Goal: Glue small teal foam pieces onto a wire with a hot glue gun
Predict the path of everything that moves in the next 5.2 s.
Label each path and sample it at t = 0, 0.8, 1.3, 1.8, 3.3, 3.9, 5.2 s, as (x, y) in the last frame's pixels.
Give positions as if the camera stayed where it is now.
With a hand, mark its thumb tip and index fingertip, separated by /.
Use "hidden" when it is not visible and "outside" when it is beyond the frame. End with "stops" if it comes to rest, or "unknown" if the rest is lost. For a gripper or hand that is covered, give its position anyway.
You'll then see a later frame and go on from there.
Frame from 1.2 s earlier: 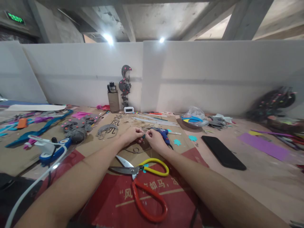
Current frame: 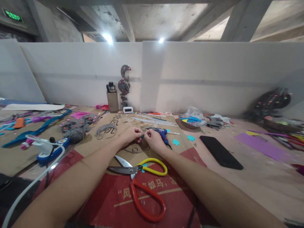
teal foam piece on thin gray wire: (143, 136) (143, 136) (143, 135) (143, 133) (145, 130) stops
left hand: (145, 134)/(143, 135) (145, 135)/(143, 136) (145, 134)/(143, 136) (145, 133)/(145, 133) stops

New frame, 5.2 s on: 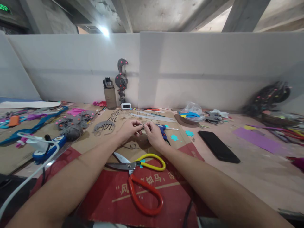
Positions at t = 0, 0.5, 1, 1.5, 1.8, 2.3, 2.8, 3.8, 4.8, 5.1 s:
teal foam piece on thin gray wire: (143, 127) (143, 126) (144, 126) (143, 125) (143, 125) (144, 125) (142, 125) (144, 126) (139, 121) (135, 118)
left hand: (145, 126)/(143, 127) (145, 127)/(144, 127) (145, 126)/(145, 127) (144, 125)/(143, 125) (144, 125)/(143, 125) (144, 127)/(144, 125) (143, 124)/(142, 124) (145, 126)/(144, 126) (139, 118)/(138, 118) (135, 115)/(132, 115)

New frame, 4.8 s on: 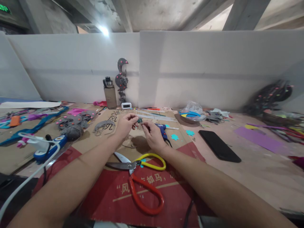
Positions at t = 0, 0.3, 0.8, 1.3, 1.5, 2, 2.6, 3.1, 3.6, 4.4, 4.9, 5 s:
teal foam piece on thin gray wire: (140, 120) (135, 117) (123, 110) (114, 106) (117, 109) (128, 110) (131, 111) (132, 114) (133, 115) stops
blue hot glue gun: (162, 129) (162, 129) (162, 129) (162, 129) (162, 129) (154, 127) (156, 127) (159, 111) (151, 115) (150, 117) stops
left hand: (139, 118)/(138, 118) (135, 114)/(132, 115) (122, 108)/(120, 108) (112, 105)/(110, 105) (115, 106)/(113, 107) (126, 108)/(125, 108) (130, 109)/(129, 110) (131, 112)/(129, 112) (133, 113)/(131, 114) stops
right hand: (143, 125)/(141, 126) (144, 124)/(142, 125) (141, 123)/(138, 124) (140, 123)/(137, 126) (137, 127)/(133, 131) (155, 117)/(155, 120) (158, 132)/(161, 134) (155, 118)/(154, 114) (148, 122)/(149, 116) (147, 123)/(147, 118) stops

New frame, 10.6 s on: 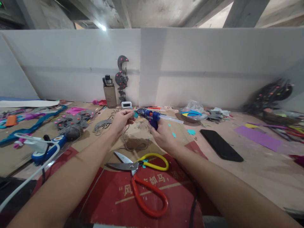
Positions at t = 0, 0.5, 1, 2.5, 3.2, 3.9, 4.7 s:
teal foam piece on thin gray wire: (135, 115) (135, 114) (135, 114) (146, 120) stops
blue hot glue gun: (152, 117) (151, 117) (151, 116) (167, 125) hidden hidden hidden
left hand: (136, 112)/(134, 114) (135, 111)/(133, 112) (134, 111)/(132, 112) (144, 119)/(144, 118) (147, 119)/(146, 119) (148, 118)/(146, 119) (148, 119)/(147, 121)

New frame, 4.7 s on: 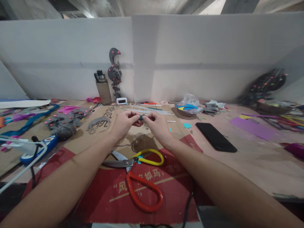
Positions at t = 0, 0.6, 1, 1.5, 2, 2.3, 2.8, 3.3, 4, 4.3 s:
teal foam piece on thin gray wire: (141, 118) (142, 118) (142, 118) (142, 118) (141, 120) (141, 121) (141, 121) (141, 122) (141, 124) (141, 125)
left hand: (141, 115)/(141, 117) (142, 116)/(141, 116) (142, 115)/(141, 116) (142, 117)/(143, 116) (141, 116)/(141, 118) (140, 116)/(141, 118) (142, 116)/(141, 120) (135, 111)/(136, 119) (131, 119)/(124, 122) (129, 118)/(122, 121)
right hand: (144, 116)/(145, 121) (144, 115)/(147, 115) (144, 115)/(144, 115) (145, 116)/(145, 117) (144, 117)/(143, 119) (143, 117)/(144, 119) (143, 118)/(144, 122) (143, 119)/(145, 122) (142, 121)/(143, 124) (142, 122)/(143, 125)

